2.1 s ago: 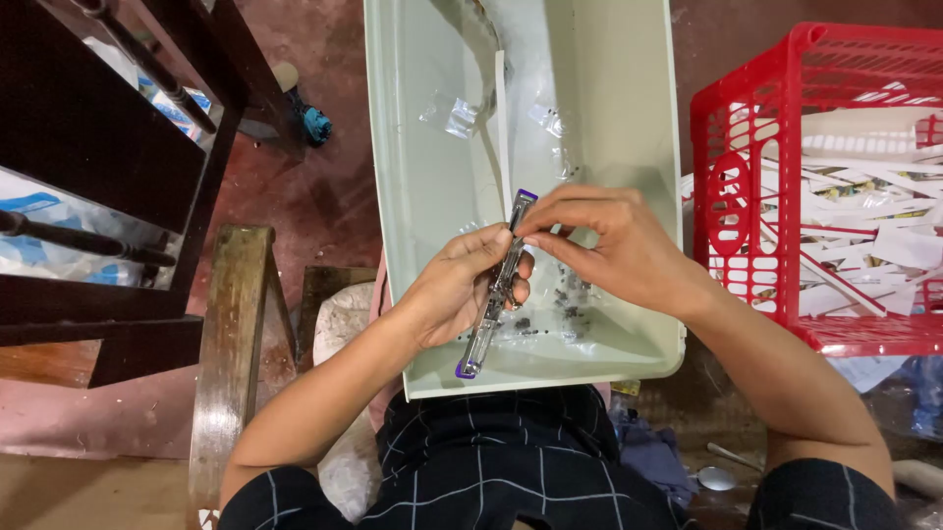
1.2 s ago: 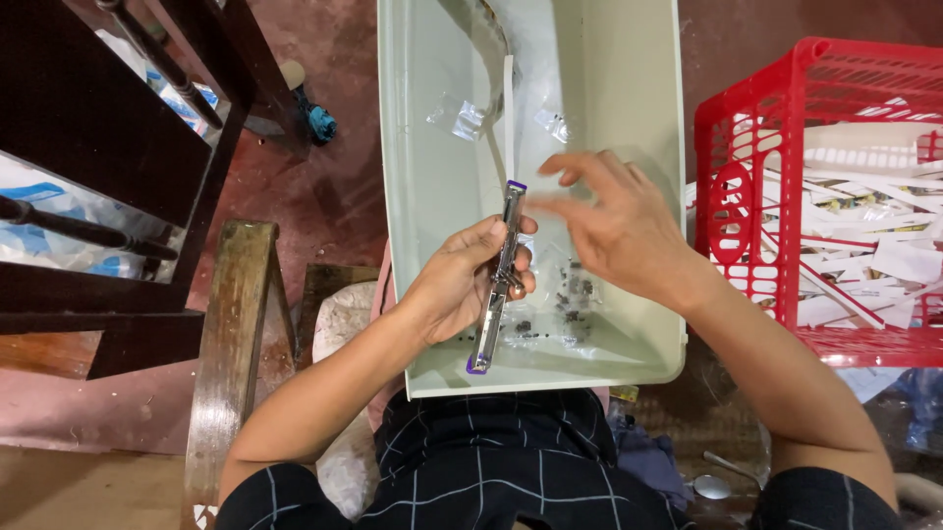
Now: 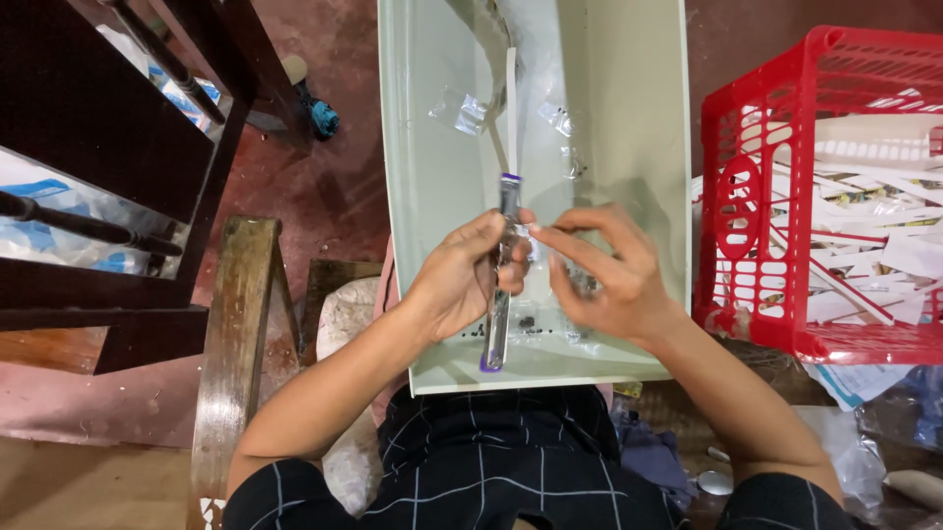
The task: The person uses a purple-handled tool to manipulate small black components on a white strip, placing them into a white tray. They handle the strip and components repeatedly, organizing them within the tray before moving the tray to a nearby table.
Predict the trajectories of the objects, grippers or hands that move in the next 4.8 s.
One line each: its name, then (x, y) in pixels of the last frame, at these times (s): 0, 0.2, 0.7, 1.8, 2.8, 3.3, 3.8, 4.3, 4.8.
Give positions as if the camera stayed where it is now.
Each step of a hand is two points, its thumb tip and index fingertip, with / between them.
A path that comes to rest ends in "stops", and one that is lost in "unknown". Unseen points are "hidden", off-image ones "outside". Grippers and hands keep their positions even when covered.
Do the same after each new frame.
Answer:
purple and metal stapler: (501, 274) (496, 267) (542, 241) (538, 95) (503, 62) (501, 55) (522, 62) (521, 63) (505, 56)
long white strip: (513, 124) (513, 124) (513, 124) (597, 14) (550, 26) (553, 23) (557, 20) outside outside
small clear packet of black pieces: hidden hidden (480, 235) (480, 235) (480, 235) (480, 235) (556, 114) (574, 65) (557, 96)
left hand: (501, 220)/(528, 219) (485, 214)/(511, 208) (569, 272)/(558, 249) (570, 133)/(553, 109) (558, 56)/(530, 79) (531, 43)/(502, 78) (539, 55)/(532, 68) (566, 69)/(556, 71) (545, 56)/(533, 68)
right hand: (551, 247)/(537, 235) (509, 353)/(491, 337) (539, 264)/(564, 161) (561, 43)/(571, 40) (578, 123)/(592, 79) (506, 236)/(503, 217) (565, 117)/(569, 98) (604, 53)/(600, 39) (582, 91)/(589, 77)

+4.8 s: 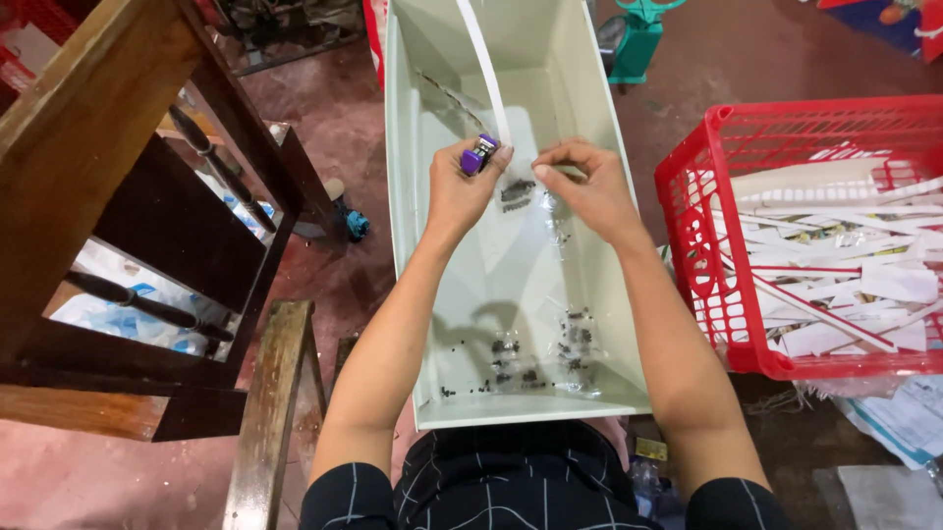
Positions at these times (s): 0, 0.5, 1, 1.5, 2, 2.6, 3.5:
purple and metal stapler: (477, 155) (476, 155) (475, 156) (479, 159) (481, 161) (485, 161) (515, 176)
long white strip: (485, 68) (463, 77) (481, 79) (496, 90) (500, 94) (502, 94) (510, 91)
small clear packet of black pieces: (520, 177) (519, 170) (522, 169) (522, 175) (523, 179) (523, 180) (545, 181)
left hand: (507, 151)/(499, 160) (508, 149)/(496, 164) (509, 148)/(502, 161) (514, 155)/(507, 165) (514, 157)/(509, 165) (518, 157)/(507, 171) (531, 191)/(529, 157)
right hand: (535, 171)/(539, 161) (508, 197)/(517, 169) (509, 192)/(518, 169) (518, 172)/(521, 171) (515, 176)/(518, 174) (513, 178)/(519, 175) (537, 178)/(540, 172)

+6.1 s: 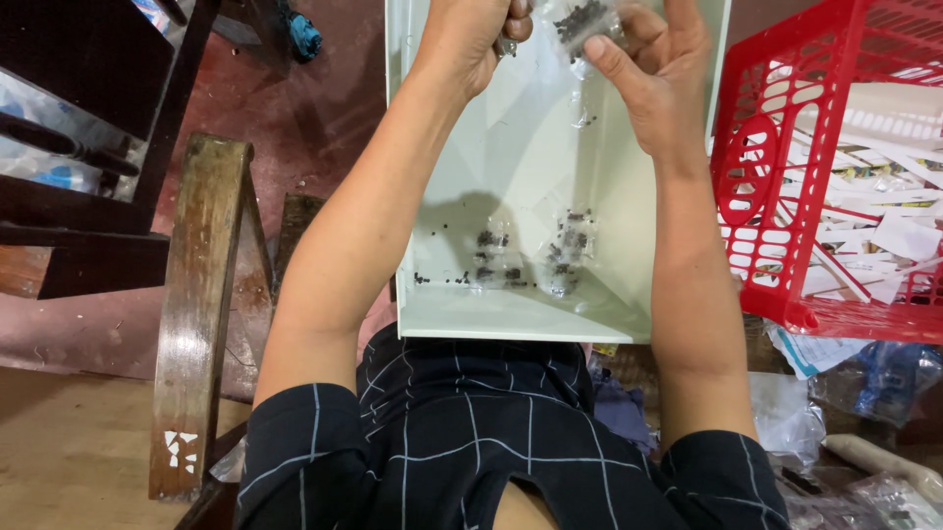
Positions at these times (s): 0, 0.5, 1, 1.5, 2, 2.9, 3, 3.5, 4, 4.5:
purple and metal stapler: hidden hidden hidden (571, 7) (579, 23) outside (562, 3) outside (569, 5) (561, 6)
small clear packet of black pieces: (581, 21) (578, 36) (575, 51) (572, 65) (585, 78) (597, 94) (602, 97) (583, 93) (594, 95) (611, 79)
small clear packet of black pieces: (494, 237) (494, 237) (502, 194) (619, 43) (614, 55) (609, 67) (612, 70) (596, 61) (603, 62) (623, 49)
right hand: (587, 45)/outside (546, 133)/(554, 97) (518, 191)/(512, 181) (647, 40)/(643, 23) (623, 54)/(630, 36) (615, 51)/(638, 27) (615, 50)/(639, 26) (583, 81)/(595, 49) (602, 63)/(593, 60) (627, 46)/(628, 44)

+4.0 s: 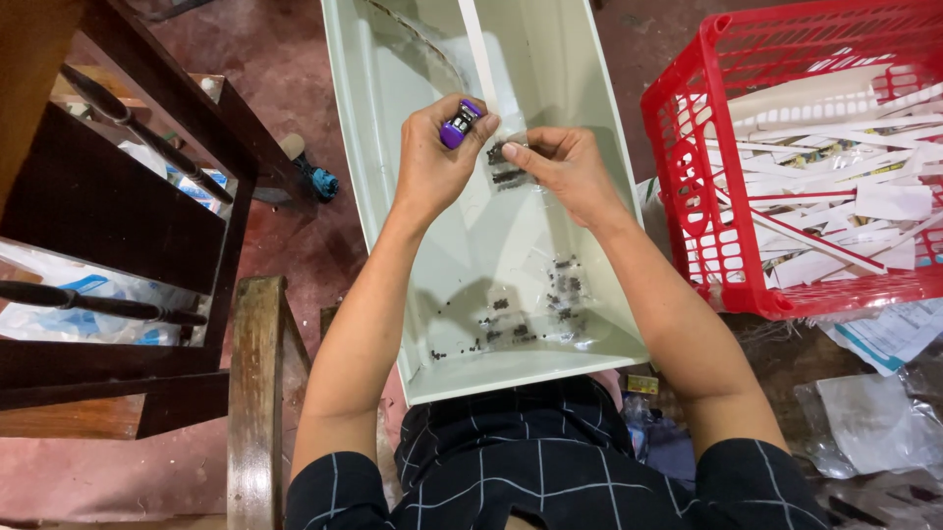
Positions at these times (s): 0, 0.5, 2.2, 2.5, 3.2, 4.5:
long white strip: (479, 53) (509, 61) hidden hidden (504, 46) (480, 64)
small clear packet of black pieces: (507, 174) (519, 158) hidden hidden (480, 158) (501, 186)
small clear packet of black pieces: (502, 150) (519, 136) hidden hidden (471, 152) (490, 172)
small clear packet of black pieces: (500, 303) (500, 303) (501, 306) (503, 257) (513, 120) (495, 147)
left hand: (495, 117)/(487, 127) (488, 118)/(459, 65) unknown
right hand: (506, 150)/(503, 149) (521, 133)/(524, 131) (527, 332)/(504, 292) (504, 253)/(502, 246) (528, 116)/(538, 88) (500, 168)/(504, 144)

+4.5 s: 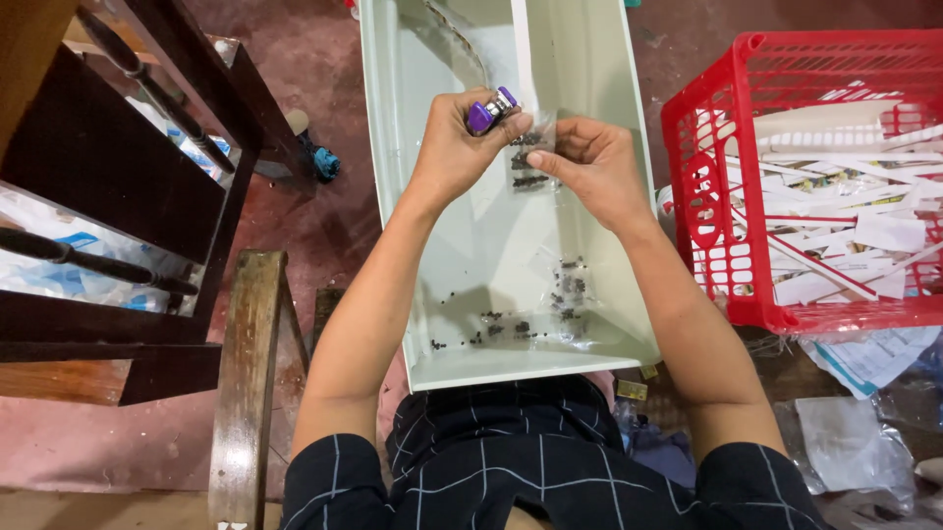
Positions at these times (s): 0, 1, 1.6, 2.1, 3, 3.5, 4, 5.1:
purple and metal stapler: (491, 112) (491, 112) (497, 109) (525, 131) hidden hidden hidden (481, 100)
long white strip: (523, 53) (538, 69) (571, 67) (543, 67) hidden hidden hidden (520, 56)
small clear packet of black pieces: (529, 178) (535, 184) (557, 161) (545, 174) (523, 196) (521, 156) (502, 152) (502, 168)
small clear packet of black pieces: (525, 162) (536, 168) (556, 148) (543, 160) (521, 182) (522, 145) (506, 139) (505, 153)
small clear packet of black pieces: (528, 138) (547, 141) (572, 124) (583, 136) (517, 157) hidden hidden (498, 136)
small clear packet of black pieces: (572, 284) (572, 284) (572, 284) (572, 284) (572, 284) (579, 272) (549, 210) (562, 119)
left hand: (529, 117)/(493, 138) (535, 110)/(484, 140) (529, 130)/(510, 68) (541, 150)/(541, 110) unknown
right hand: (529, 159)/(536, 136) (539, 146)/(537, 153) (561, 129)/(564, 127) (552, 143)/(552, 130) (523, 167)/(547, 130) (606, 267)/(595, 271) (557, 212)/(559, 202) (582, 110)/(582, 94)

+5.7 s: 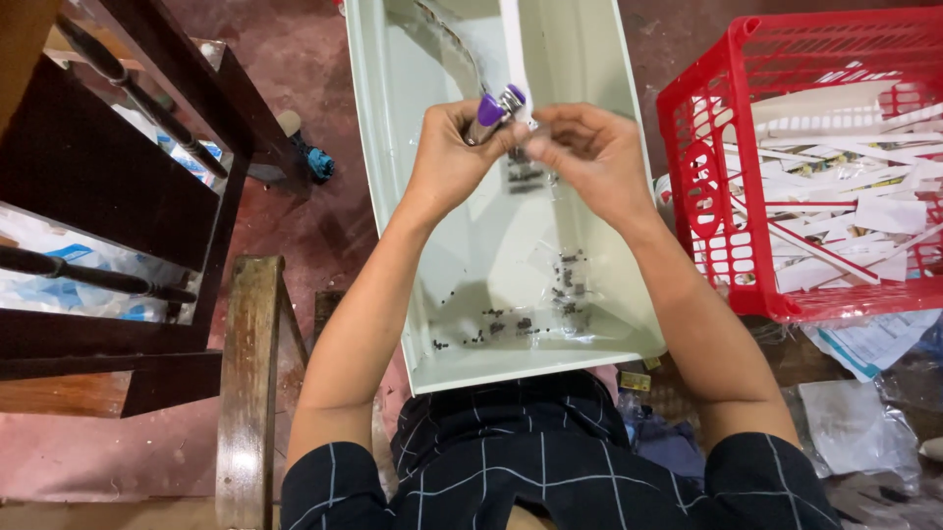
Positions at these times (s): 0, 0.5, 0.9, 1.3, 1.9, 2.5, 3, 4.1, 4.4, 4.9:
purple and metal stapler: (495, 112) (493, 117) (498, 121) (498, 118) (506, 114) (510, 139) (515, 141) (470, 108) (488, 117) (481, 126)
long white strip: (514, 50) (504, 51) (510, 54) (510, 58) (536, 38) (493, 54) (515, 54) hidden hidden hidden
small clear packet of black pieces: (530, 135) (528, 148) (528, 148) (530, 151) (559, 136) (556, 144) (557, 141) hidden hidden hidden
left hand: (530, 124)/(480, 150) (521, 117)/(468, 145) (525, 122)/(490, 151) (528, 124)/(478, 149) (532, 143)/(522, 93) (528, 159)/(527, 127) (529, 163)/(531, 134) (497, 100)/(486, 116) (508, 109)/(487, 131) (504, 110)/(467, 142)
right hand: (525, 152)/(533, 116) (521, 172)/(526, 150) (527, 151)/(527, 149) (527, 152)/(527, 154) (548, 137)/(555, 129) (531, 170)/(549, 114) (526, 173)/(547, 108) (585, 253)/(586, 246) (573, 257)/(569, 260) (578, 298)/(568, 304)

